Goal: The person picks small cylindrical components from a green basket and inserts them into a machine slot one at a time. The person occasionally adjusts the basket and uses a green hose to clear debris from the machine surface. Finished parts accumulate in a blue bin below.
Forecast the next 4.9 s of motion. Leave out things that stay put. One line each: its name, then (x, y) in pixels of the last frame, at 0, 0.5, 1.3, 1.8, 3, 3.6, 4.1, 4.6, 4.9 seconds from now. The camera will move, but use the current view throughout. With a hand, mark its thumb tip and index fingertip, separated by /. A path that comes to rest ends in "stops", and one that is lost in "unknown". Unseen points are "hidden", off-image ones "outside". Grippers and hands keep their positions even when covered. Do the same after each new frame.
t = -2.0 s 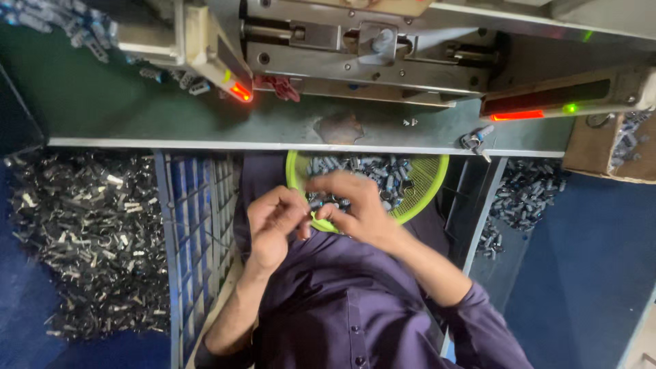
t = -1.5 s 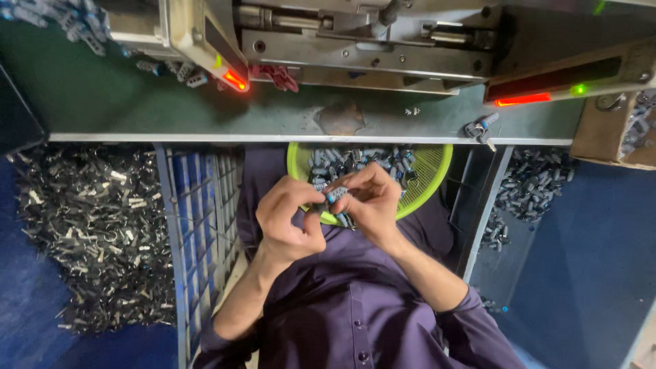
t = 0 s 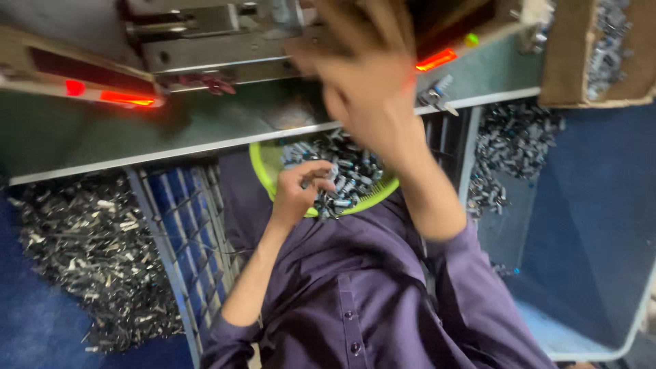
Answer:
small grey cylindrical component with blue tip: hidden (345, 181) (318, 56) (279, 5) hidden hidden hidden hidden hidden
small grey cylindrical component with blue tip: hidden hidden hidden hidden (332, 136) (289, 5) (289, 5) hidden hidden
left hand: (321, 180)/(329, 167) (344, 193)/(339, 181) (297, 190)/(308, 198) (286, 201)/(309, 209) (190, 288)/(180, 264) (295, 199)/(291, 185) (318, 179)/(314, 170) (284, 193)/(280, 184) (271, 200)/(264, 192)
right hand: (326, 78)/(309, 66) (360, 182)/(360, 176) (329, 56)/(340, 39) (314, 83)/(300, 71) (324, 138)/(342, 125) (339, 81)/(315, 76) (336, 139)/(333, 130) (302, 199)/(302, 191) (284, 195)/(292, 181)

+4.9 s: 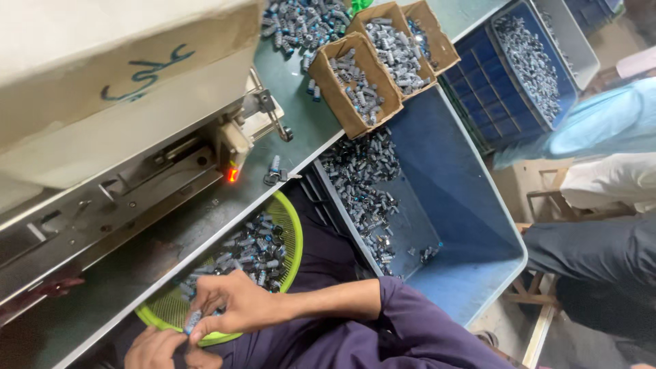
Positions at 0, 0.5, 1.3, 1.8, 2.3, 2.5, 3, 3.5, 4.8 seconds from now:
small grey cylindrical component with blue tip: hidden hidden hidden (196, 304) (206, 260) (159, 194) (85, 184) hidden hidden
left hand: (191, 338)/(179, 336) (184, 320)/(172, 315) (209, 322)/(201, 317) (198, 310)/(190, 310) outside outside outside/(145, 366) (137, 363)/(156, 330) (211, 303)/(205, 300)
right hand: (197, 326)/(199, 307) (99, 220)/(78, 215) (218, 309)/(211, 303) (204, 297)/(199, 291) (207, 263)/(216, 246) (164, 195)/(164, 186) (187, 245)/(171, 260) (200, 276)/(180, 267) (231, 281)/(235, 264)

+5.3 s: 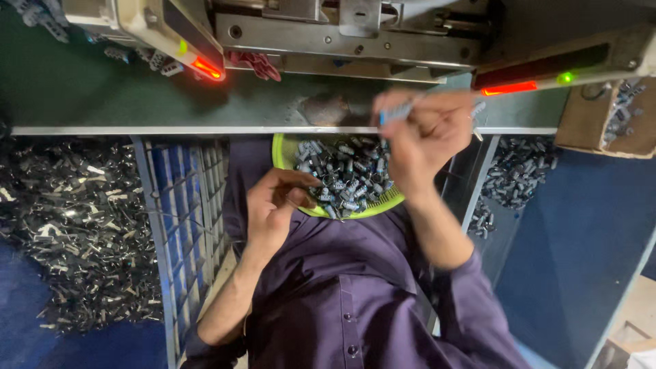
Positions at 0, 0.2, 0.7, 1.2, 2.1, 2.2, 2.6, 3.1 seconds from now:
left hand: (305, 188)/(308, 187) (305, 202)/(311, 216) (289, 198)/(295, 204) (323, 194)/(319, 187) (338, 175)/(328, 170) (343, 170)/(332, 159) (329, 178)/(322, 178) (334, 187)/(331, 175)
right hand: (381, 109)/(402, 100) (376, 1)/outside (329, 181)/(339, 162) (333, 187)/(348, 177) unknown

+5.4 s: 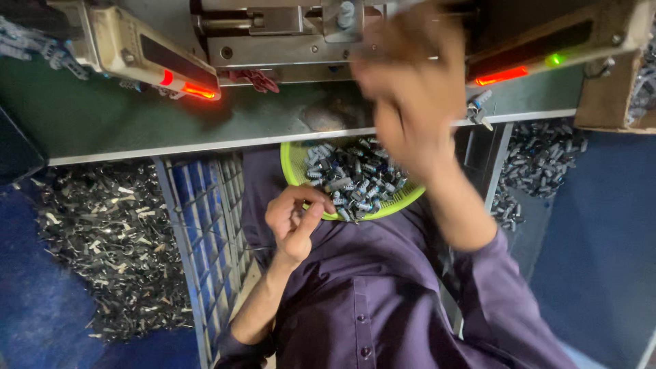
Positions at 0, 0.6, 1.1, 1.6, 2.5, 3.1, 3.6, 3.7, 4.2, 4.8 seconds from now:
small grey cylindrical component with blue tip: hidden (348, 182) (385, 71) hidden hidden hidden hidden hidden hidden hidden
small grey cylindrical component with blue tip: hidden hidden hidden hidden (346, 185) (293, 202) (314, 198) (327, 193) (320, 185) (362, 185)
left hand: (317, 203)/(320, 198) (334, 191)/(330, 182) (315, 206)/(318, 196) (337, 182)/(337, 176) (335, 190)/(332, 182) (292, 212)/(275, 216) (312, 204)/(304, 201) (322, 200)/(315, 196) (330, 185)/(326, 172) (350, 188)/(349, 183)
right hand: (370, 87)/(363, 81) (353, 187)/(377, 171) (377, 84)/(402, 83) (401, 97)/(384, 85) (350, 189)/(359, 178) (298, 199)/(305, 191) (336, 200)/(336, 176) (354, 175)/(356, 156) (363, 160)/(363, 147) (362, 182)/(375, 180)

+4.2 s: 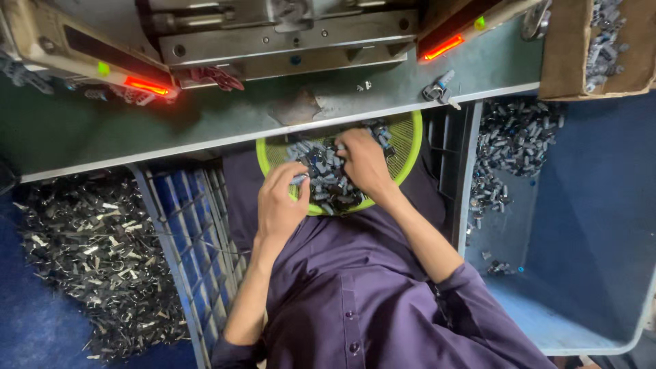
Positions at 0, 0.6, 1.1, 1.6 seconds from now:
small grey cylindrical component with blue tip: (298, 179) (336, 174) (336, 70) outside
left hand: (309, 180)/(304, 166) (326, 179)/(324, 173) (276, 174)/(286, 170) (276, 185)/(291, 193)
right hand: (342, 153)/(340, 140) (340, 173)/(351, 169) (346, 81)/(355, 60) (327, 101)/(313, 97)

